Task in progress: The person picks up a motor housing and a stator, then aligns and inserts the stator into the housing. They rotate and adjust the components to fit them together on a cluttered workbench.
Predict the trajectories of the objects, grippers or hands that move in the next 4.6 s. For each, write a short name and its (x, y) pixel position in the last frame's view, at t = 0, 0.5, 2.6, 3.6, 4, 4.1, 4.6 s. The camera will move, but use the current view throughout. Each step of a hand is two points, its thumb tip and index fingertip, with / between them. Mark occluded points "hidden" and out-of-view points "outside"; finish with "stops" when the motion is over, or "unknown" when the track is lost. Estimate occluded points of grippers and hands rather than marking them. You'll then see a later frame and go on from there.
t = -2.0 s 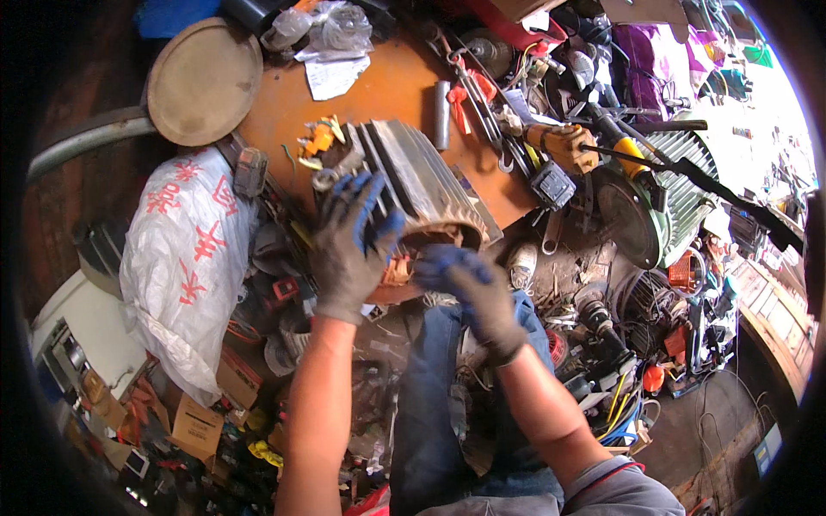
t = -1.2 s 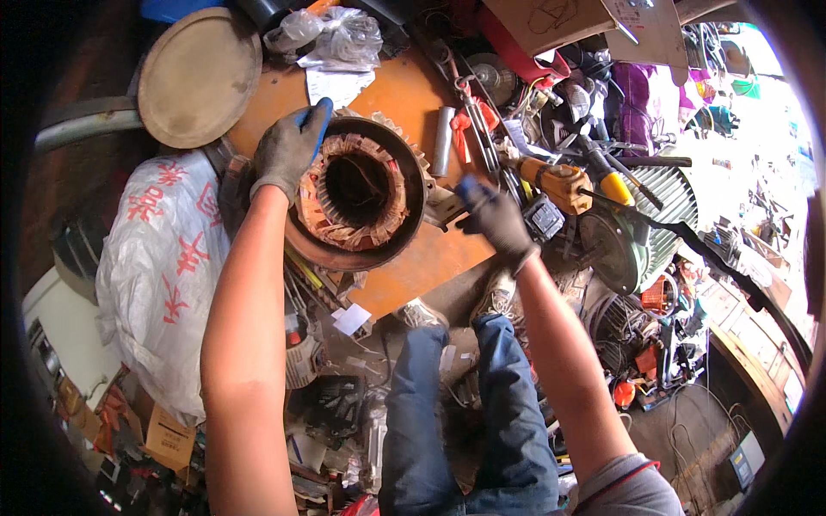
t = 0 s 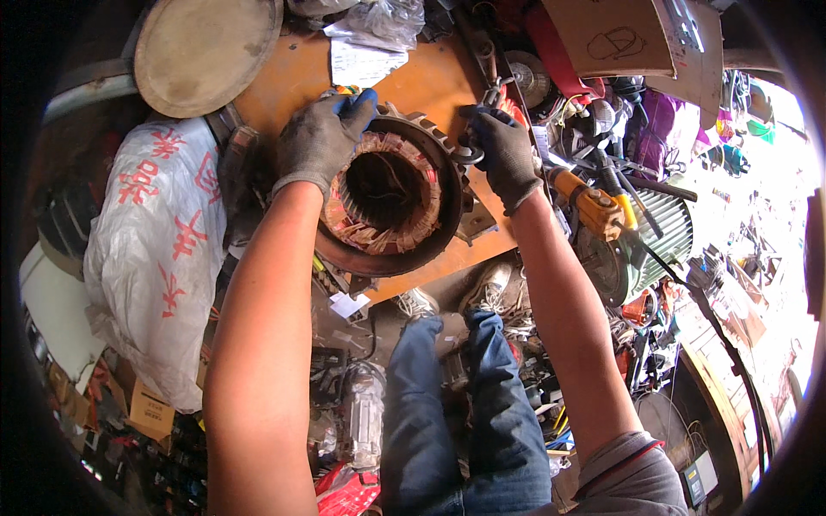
finned motor housing with copper stator windings: (385, 193) (390, 191) (386, 151) (393, 131) (377, 120) (372, 120) (385, 112)
metal turnbuckle with hook: (481, 121) (478, 122) (499, 128) (485, 54) (460, 72) (458, 69) (477, 80)
left hand: (373, 99)/(350, 108) (377, 96)/(353, 104) (352, 263)/(325, 234) (383, 234)/(342, 227) (342, 215)/(311, 199) (333, 218)/(305, 201) (349, 217)/(355, 216)
right hand: (478, 115)/(466, 112) (481, 132)/(476, 115) (512, 127)/(494, 119) (473, 83)/(474, 65) (456, 99)/(455, 83) (459, 100)/(456, 82) (482, 92)/(475, 80)

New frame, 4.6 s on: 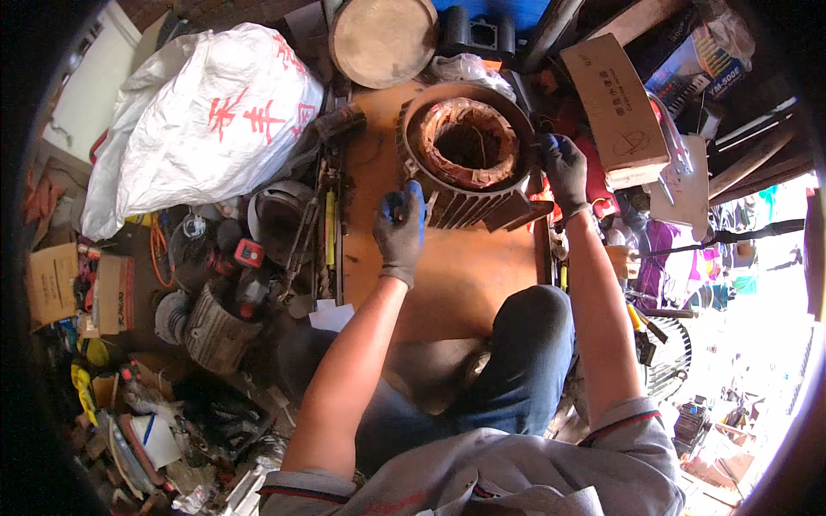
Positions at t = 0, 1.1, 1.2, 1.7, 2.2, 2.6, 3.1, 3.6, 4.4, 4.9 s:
metal turnbuckle with hook: (302, 240) (302, 240) (302, 240) (302, 240) (302, 240) (302, 240) (302, 240) (297, 253) (385, 120) (374, 137)
left hand: (413, 190)/(413, 200) (388, 184)/(388, 202) (392, 187)/(391, 205) (392, 188)/(392, 207) (392, 189)/(394, 205) (393, 184)/(403, 197) (377, 164)/(387, 188) (302, 261)/(278, 252) (378, 132)/(378, 116) (360, 162)/(361, 135)
right hand: (545, 141)/(540, 139) (531, 140)/(529, 137) (534, 142)/(536, 136) (534, 132)/(531, 131) (544, 138)/(543, 132) (536, 162)/(519, 161) (518, 189)/(509, 186) (524, 170)/(516, 174) (527, 173)/(524, 174) (495, 147)/(507, 118)

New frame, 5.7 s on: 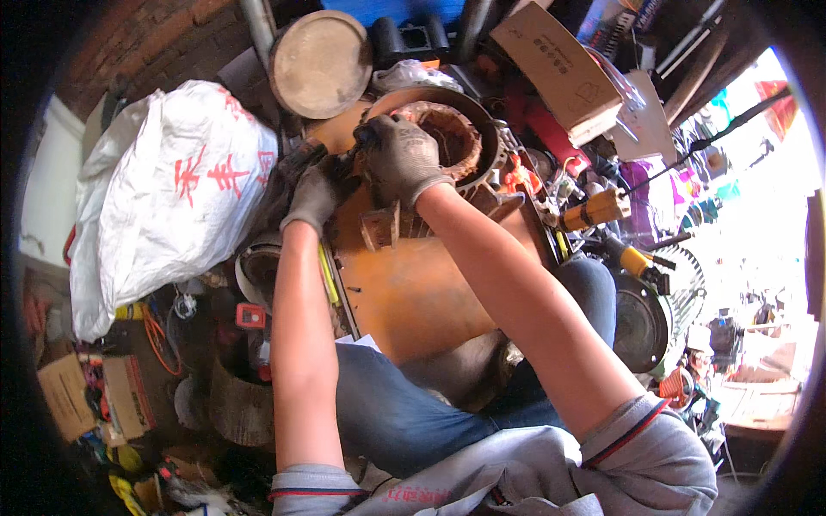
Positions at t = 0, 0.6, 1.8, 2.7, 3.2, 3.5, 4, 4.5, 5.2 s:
left hand: (360, 169)/(349, 151) (356, 159)/(351, 153) (324, 157)/(327, 147) (343, 160)/(340, 152) (339, 159)/(346, 146) (347, 154)/(353, 151) stops
right hand: (367, 147)/(372, 133) (369, 146)/(380, 132) (360, 155)/(369, 152) (371, 149)/(375, 143) (372, 140)/(378, 135) (380, 146)/(387, 140) (382, 142)/(388, 131) (379, 145)/(384, 133) (378, 136)/(392, 130)

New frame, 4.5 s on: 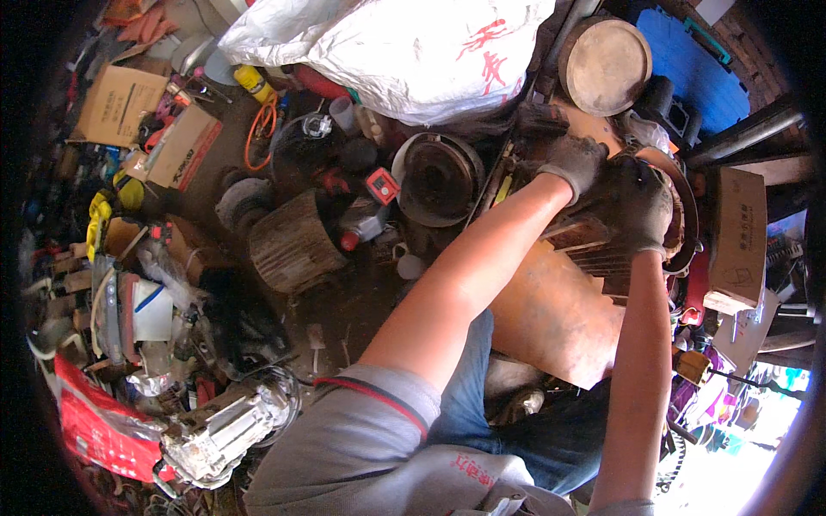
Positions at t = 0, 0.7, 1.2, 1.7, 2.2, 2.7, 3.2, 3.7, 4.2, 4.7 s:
finned motor housing with copper stator windings: (638, 219) (642, 221) (639, 221) (639, 225) (659, 229) (652, 224) (646, 214) (646, 218) stops

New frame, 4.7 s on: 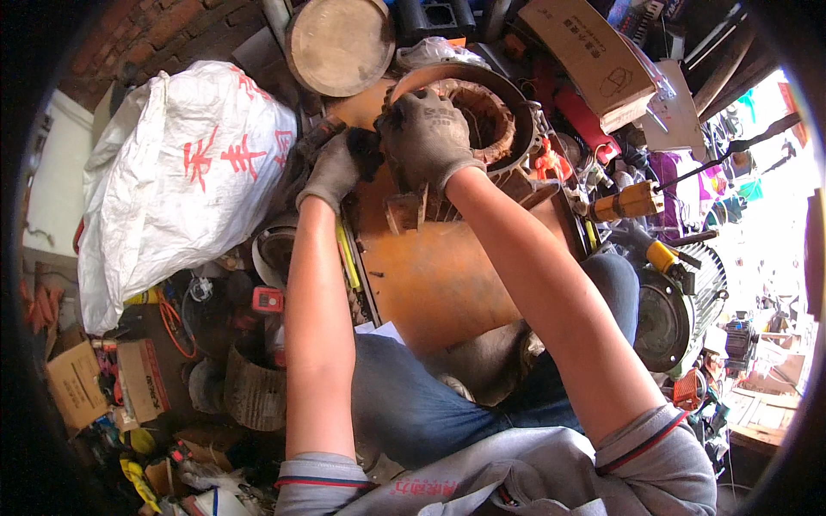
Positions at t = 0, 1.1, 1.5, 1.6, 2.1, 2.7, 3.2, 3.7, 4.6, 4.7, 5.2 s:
finned motor housing with copper stator windings: (462, 137) (467, 136) (467, 136) (474, 133) (464, 132) (473, 124) (467, 123) stops
metal turnbuckle with hook: (542, 124) (542, 124) (536, 115) (537, 118) (522, 117) (517, 115) (519, 112) (520, 116) (510, 119) (515, 118) (521, 116)
left hand: (379, 151)/(373, 142) (389, 121)/(384, 106) (384, 122)/(374, 114) (412, 121)/(395, 103) (518, 166)/(479, 137) (516, 168)/(480, 140) (515, 164)/(485, 131) stops
right hand: (388, 118)/(401, 114) (567, 99)/(566, 95) (529, 124)/(527, 106) (527, 134)/(532, 108) (516, 127)/(527, 118) (522, 131)/(514, 126) (512, 122)/(515, 109) (521, 121)/(509, 117) (499, 107)/(505, 125) (504, 105)/(507, 121) (516, 118)/(515, 119)

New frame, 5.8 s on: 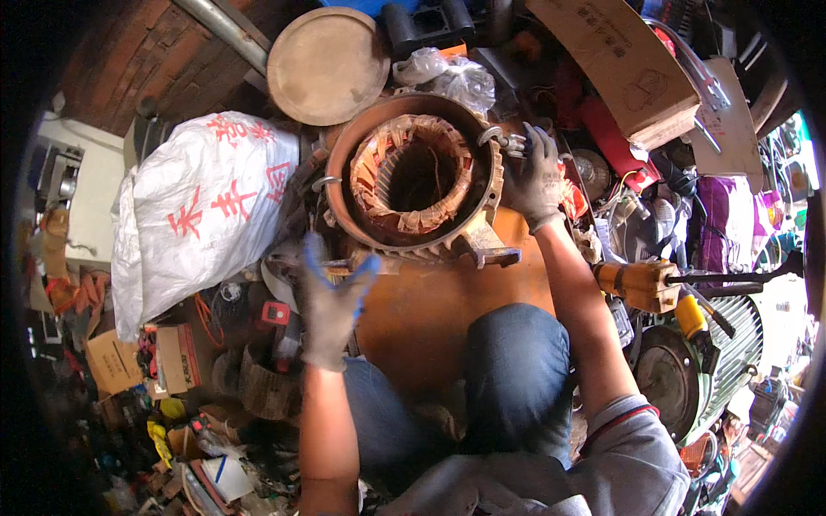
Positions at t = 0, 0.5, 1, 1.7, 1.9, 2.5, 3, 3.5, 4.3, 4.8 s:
metal turnbuckle with hook: (508, 142) (502, 131) (506, 131) (507, 138) (506, 139) (508, 135) (517, 135) (511, 134) (515, 130) (536, 128)
left hand: (373, 257)/(321, 229) (376, 255)/(343, 247) (384, 260)/(343, 244) (379, 267)/(342, 248) (380, 267)/(344, 247) (382, 263)/(346, 244) (387, 263)/(344, 243) (383, 267)/(348, 247) (317, 233)/(318, 201) (346, 199)/(338, 181)
right hand: (507, 159)/(526, 125) (510, 150)/(504, 129) (505, 109)/(505, 130) (511, 152)/(510, 144) (512, 155)/(510, 133) (519, 118)/(516, 126) (519, 148)/(515, 133) (524, 142)/(520, 131) (520, 107)/(518, 133) (529, 130)/(524, 117)

